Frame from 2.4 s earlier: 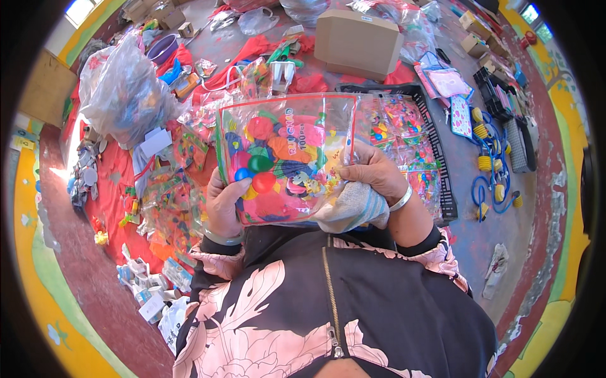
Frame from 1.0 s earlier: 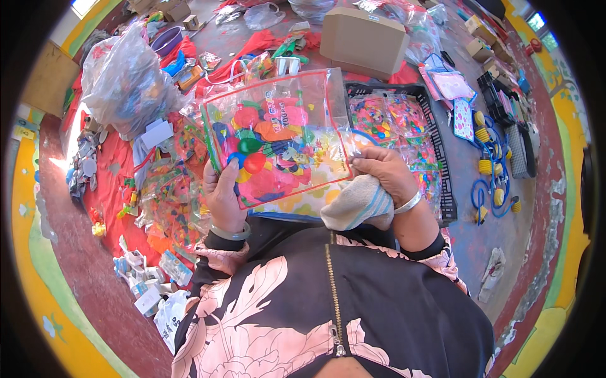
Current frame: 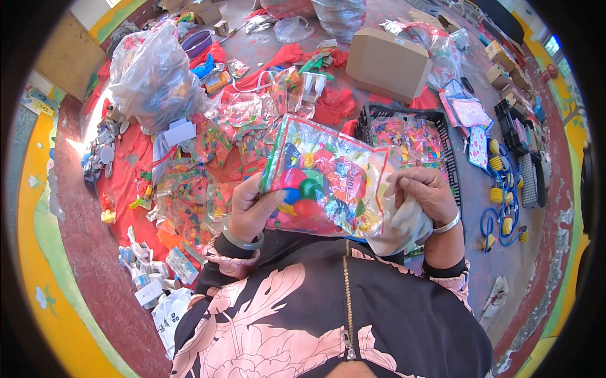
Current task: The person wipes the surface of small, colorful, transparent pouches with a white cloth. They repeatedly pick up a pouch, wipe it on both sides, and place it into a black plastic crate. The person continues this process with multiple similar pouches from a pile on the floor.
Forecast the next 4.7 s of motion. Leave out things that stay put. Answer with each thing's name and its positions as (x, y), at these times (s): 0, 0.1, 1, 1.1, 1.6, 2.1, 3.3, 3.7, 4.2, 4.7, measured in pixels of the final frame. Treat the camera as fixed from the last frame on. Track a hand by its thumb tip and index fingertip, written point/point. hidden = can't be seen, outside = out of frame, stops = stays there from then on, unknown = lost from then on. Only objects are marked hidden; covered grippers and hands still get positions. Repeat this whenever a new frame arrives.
clear pouch of colorful balloons: (325, 180) (327, 182) (351, 175) (353, 173) (344, 183) (338, 186) (339, 191) (344, 192) (337, 196) (340, 195)
white striped cloth: (401, 227) (402, 226) (418, 214) (418, 217) (409, 226) (406, 228) (434, 210) (315, 196) (351, 174) (407, 187)
left hand: (280, 194)/(284, 174) (285, 193)/(287, 175) (289, 195)/(290, 157) (290, 198)/(298, 160) (261, 175)/(276, 157) (277, 160)/(281, 160) (287, 176)/(283, 180) (292, 186)/(290, 192) stops
right hand: (406, 183)/(390, 181) (405, 182)/(392, 176) (429, 174)/(424, 182) (431, 173)/(426, 182) (413, 179)/(407, 186) (401, 177)/(397, 185) (441, 168)/(440, 169) (303, 208)/(300, 186) (344, 182)/(341, 160) (418, 182)/(414, 165)

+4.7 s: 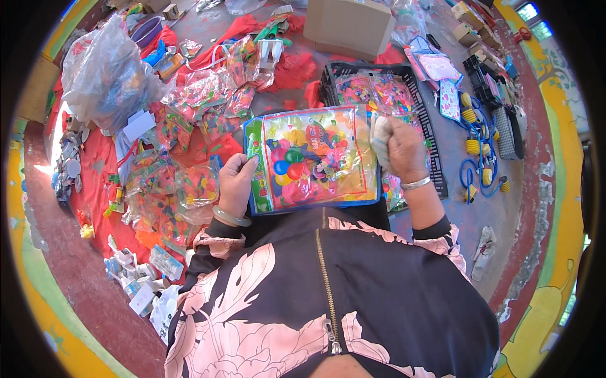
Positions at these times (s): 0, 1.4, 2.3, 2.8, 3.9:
white striped cloth: (382, 142) (395, 167) (411, 163) (281, 146) (407, 168)
left hand: (255, 159)/(253, 166) (250, 148)/(250, 132) (257, 192)/(269, 185) (262, 201)/(271, 197) (262, 200)/(272, 195)
right hand: (393, 136)/(387, 118) (386, 122)/(385, 122) (414, 128)/(412, 114) (294, 170)/(284, 154) (422, 146)/(419, 147)

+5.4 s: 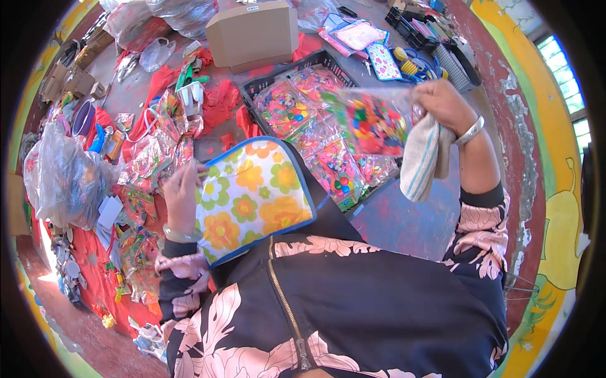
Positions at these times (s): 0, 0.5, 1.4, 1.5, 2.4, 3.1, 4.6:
clear pouch of colorful balloons: (373, 121) (333, 96) (297, 107) (297, 107) hidden hidden hidden
white striped cloth: (423, 156) (349, 123) (306, 144) (308, 140) (247, 197) (253, 188) (220, 223)
clear pouch of colorful balloons: (177, 247) (177, 247) (177, 247) (177, 247) (177, 247) (184, 250) (132, 225)
left hand: (193, 168)/(201, 171) (205, 200)/(203, 207) (200, 201)/(199, 208) (200, 200)/(199, 206) (163, 222)/(172, 222) (197, 227)/(193, 229) (70, 264)/(63, 237)
right hand: (416, 98)/(416, 105) (355, 84)/(356, 87) (312, 129)/(318, 130) (314, 130)/(320, 129) (261, 196)/(248, 189) (264, 190)/(252, 182) (184, 196)/(172, 186)

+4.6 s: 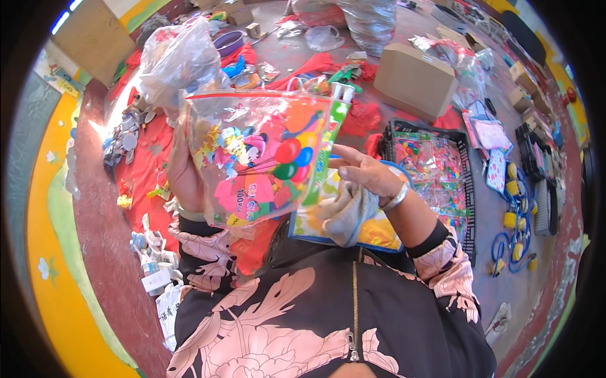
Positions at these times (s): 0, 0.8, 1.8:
white striped cloth: (347, 212) (424, 228) (416, 225)
clear pouch of colorful balloons: (260, 156) (380, 193) (362, 183)
left hand: (178, 134)/(191, 109) (334, 186)/(335, 180) (299, 184)/(303, 186)
right hand: (341, 172)/(325, 157) (422, 190)/(418, 193) (417, 177)/(414, 184)

